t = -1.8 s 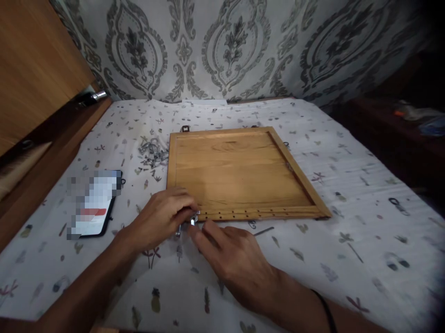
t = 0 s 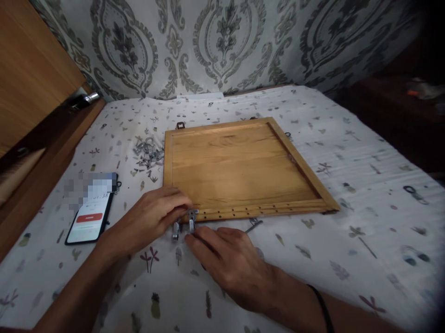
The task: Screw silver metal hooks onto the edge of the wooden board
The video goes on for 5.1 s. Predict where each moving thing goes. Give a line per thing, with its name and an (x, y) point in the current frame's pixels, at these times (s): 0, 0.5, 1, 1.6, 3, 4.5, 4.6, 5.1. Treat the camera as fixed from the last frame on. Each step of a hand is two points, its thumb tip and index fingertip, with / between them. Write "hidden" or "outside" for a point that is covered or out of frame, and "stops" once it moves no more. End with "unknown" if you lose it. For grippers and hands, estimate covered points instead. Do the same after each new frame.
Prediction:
yellow and black screwdriver: (250, 228) (229, 246) (208, 264) hidden hidden hidden hidden hidden
left hand: (186, 207)/(191, 211) (172, 239)/(184, 237) (181, 241)/(187, 235) (182, 210)/(186, 207) (190, 209)/(193, 213) (192, 207)/(196, 211) (193, 207)/(196, 211) (190, 210)/(192, 217)
right hand: (197, 245)/(187, 244) (197, 244)/(190, 244) (199, 244)/(197, 251) (196, 245)/(190, 247) (197, 245)/(192, 248) (198, 247)/(194, 253) stops

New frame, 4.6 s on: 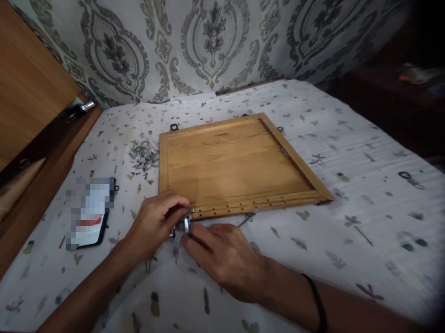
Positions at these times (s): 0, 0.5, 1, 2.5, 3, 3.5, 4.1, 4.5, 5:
yellow and black screwdriver: hidden hidden hidden (200, 259) (200, 260) (200, 260) (241, 224) stops
left hand: (187, 206)/(191, 210) (185, 209)/(187, 216) (184, 208)/(188, 217) (126, 183)/(134, 183) (145, 178)/(147, 181) (142, 180)/(145, 184) (172, 202)/(171, 204) (185, 214)/(184, 220) (187, 214)/(187, 219)
right hand: (192, 243)/(190, 250) (193, 243)/(190, 249) (191, 240)/(190, 249) (198, 240)/(182, 242) (200, 239)/(182, 245) (196, 243)/(183, 242) (191, 243)/(187, 247) stops

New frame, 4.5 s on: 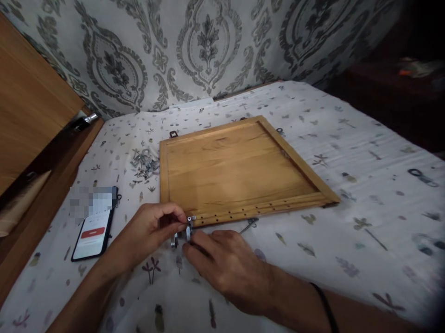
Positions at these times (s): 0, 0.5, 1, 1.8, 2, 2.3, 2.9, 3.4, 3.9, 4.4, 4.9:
yellow and black screwdriver: (243, 231) (244, 229) (244, 231) (244, 231) (244, 230) (243, 230) (244, 230) (243, 230) (243, 229) (200, 266) (202, 269)
left hand: (186, 223)/(185, 228) (188, 222)/(189, 227) (191, 224)/(190, 228) (191, 224)/(183, 226) (194, 222)/(184, 229) (193, 222)/(182, 228) (198, 215)/(180, 225) (196, 218)/(178, 222) (183, 213)/(180, 221) (183, 247)/(190, 233) (183, 245)/(191, 230)

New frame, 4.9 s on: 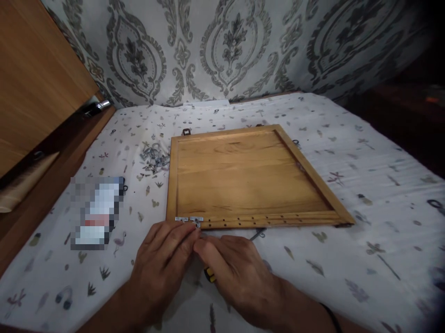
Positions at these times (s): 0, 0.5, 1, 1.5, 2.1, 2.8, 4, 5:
yellow and black screwdriver: (210, 274) (212, 274) (257, 245) (229, 183) (208, 199) (198, 190) (190, 200) (183, 204)
right hand: (203, 254)/(196, 258) (204, 255)/(196, 258) (218, 233)/(220, 244) (222, 136)/(225, 179) (190, 161)/(206, 199) (193, 150)/(187, 183) (172, 198)/(197, 184) (176, 198)/(176, 187)

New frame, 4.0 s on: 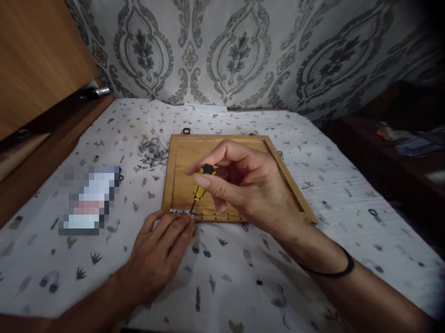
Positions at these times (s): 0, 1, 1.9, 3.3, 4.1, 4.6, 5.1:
right hand: (188, 182)/(207, 174) (191, 183)/(190, 174) (201, 180)/(190, 166) (184, 195)/(202, 187) (192, 194)/(186, 180) (186, 195)/(199, 183) (187, 194)/(208, 180)

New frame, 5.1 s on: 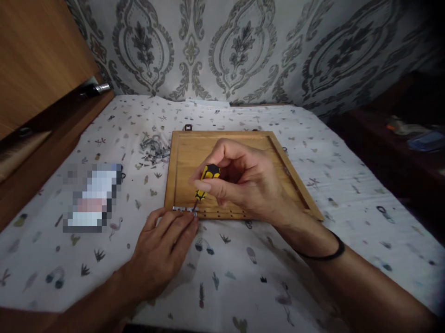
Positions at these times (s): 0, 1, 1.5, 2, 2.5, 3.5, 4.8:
left hand: (188, 232)/(199, 222) (181, 231)/(178, 203) (181, 229)/(179, 206) (196, 237)/(194, 220) (191, 230)/(197, 222) (192, 230)/(197, 221) (189, 236)/(198, 227)
right hand: (191, 192)/(212, 178) (196, 187)/(201, 181) (194, 186)/(200, 177) (192, 185)/(200, 176) (187, 184)/(197, 183) (187, 186)/(201, 180) (190, 191)/(190, 179)

